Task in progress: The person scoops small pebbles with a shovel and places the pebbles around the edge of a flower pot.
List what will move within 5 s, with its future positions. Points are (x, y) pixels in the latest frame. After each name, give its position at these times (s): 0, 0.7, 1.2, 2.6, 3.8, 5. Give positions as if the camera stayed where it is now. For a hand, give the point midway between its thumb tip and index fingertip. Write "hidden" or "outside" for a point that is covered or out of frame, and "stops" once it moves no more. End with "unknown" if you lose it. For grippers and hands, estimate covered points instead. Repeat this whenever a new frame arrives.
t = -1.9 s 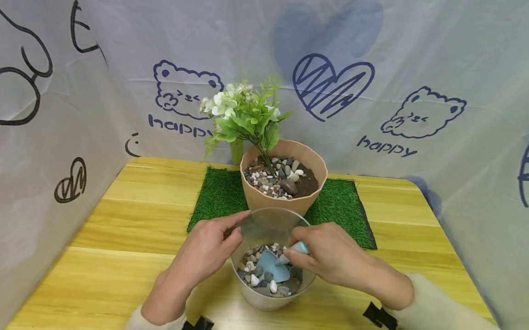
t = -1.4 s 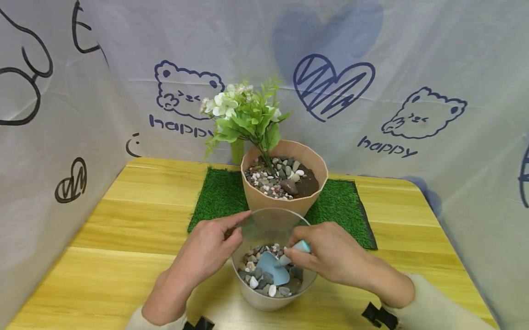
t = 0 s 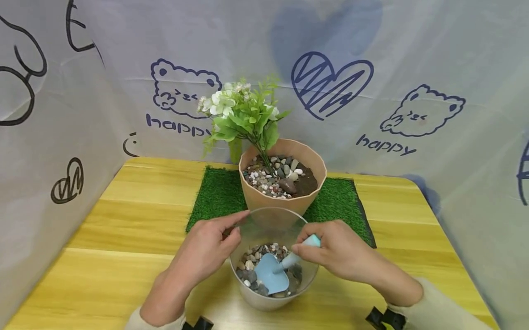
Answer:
small light blue shovel: (280, 267) (281, 265) (281, 264) (312, 236) (332, 158) (315, 179)
right hand: (293, 246) (293, 242) (298, 239) (341, 216) (346, 153) (342, 174)

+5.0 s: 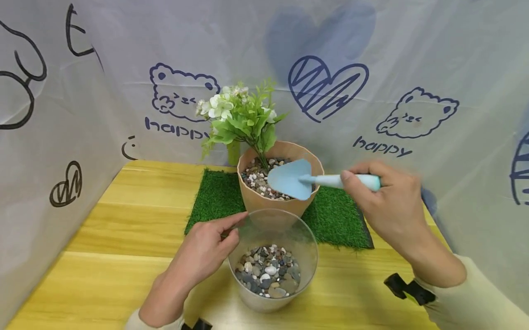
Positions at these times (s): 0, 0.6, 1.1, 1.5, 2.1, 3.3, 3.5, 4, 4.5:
small light blue shovel: (312, 180) (284, 242) (278, 254) (284, 246) (290, 256) (287, 265) (286, 263) (285, 265) (285, 259)
right hand: (339, 175) (296, 236) (289, 245) (294, 237) (291, 237) (289, 238) (291, 236) (296, 234) (304, 230)

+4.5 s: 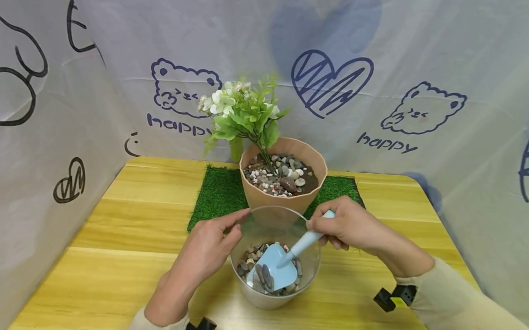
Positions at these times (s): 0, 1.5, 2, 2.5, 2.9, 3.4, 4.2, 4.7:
small light blue shovel: (288, 257) (319, 204) (343, 164) (338, 158) (331, 161) (333, 161) (331, 166) (303, 208)
right hand: (307, 227) (348, 187) (366, 155) (354, 154) (345, 161) (349, 161) (355, 164) (330, 203)

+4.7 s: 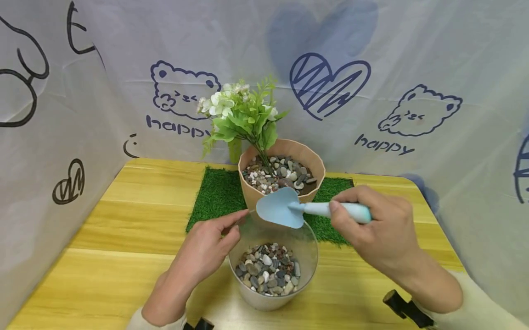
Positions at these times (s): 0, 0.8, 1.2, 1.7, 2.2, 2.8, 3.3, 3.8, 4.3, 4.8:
small light blue shovel: (301, 209) (282, 247) (281, 248) (268, 255) (266, 259) (274, 269) (279, 265) (280, 257) (281, 255) (285, 252)
right hand: (328, 203) (292, 240) (286, 236) (277, 236) (275, 241) (278, 246) (293, 240) (298, 232) (301, 229) (309, 227)

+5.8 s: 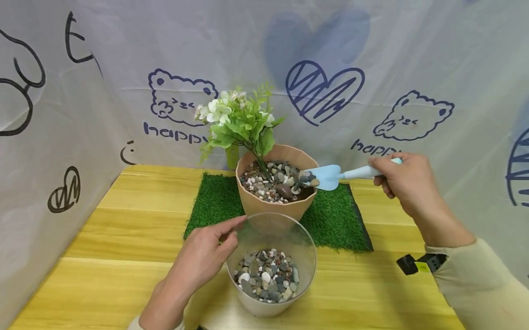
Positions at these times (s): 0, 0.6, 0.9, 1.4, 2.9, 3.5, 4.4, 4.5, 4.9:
small light blue shovel: (341, 176) (342, 171) (340, 171) (305, 201) (273, 255) (268, 262) (274, 272) (275, 271) (280, 267)
right hand: (362, 166) (359, 157) (356, 159) (332, 192) (277, 246) (274, 246) (285, 250) (286, 250) (296, 241)

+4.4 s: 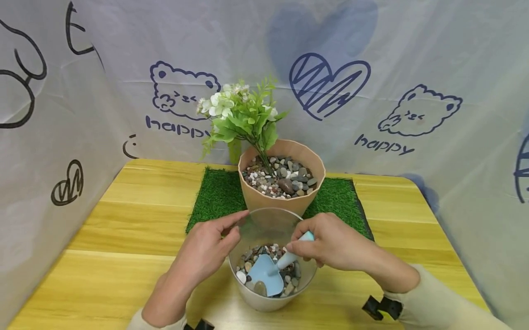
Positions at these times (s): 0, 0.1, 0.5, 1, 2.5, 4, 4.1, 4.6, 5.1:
small light blue shovel: (276, 268) (277, 267) (282, 262) (283, 258) (335, 173) (333, 164) (332, 166) (293, 223) (272, 239)
right hand: (287, 246) (289, 246) (298, 237) (305, 231) (360, 164) (350, 159) (350, 161) (310, 213) (282, 236)

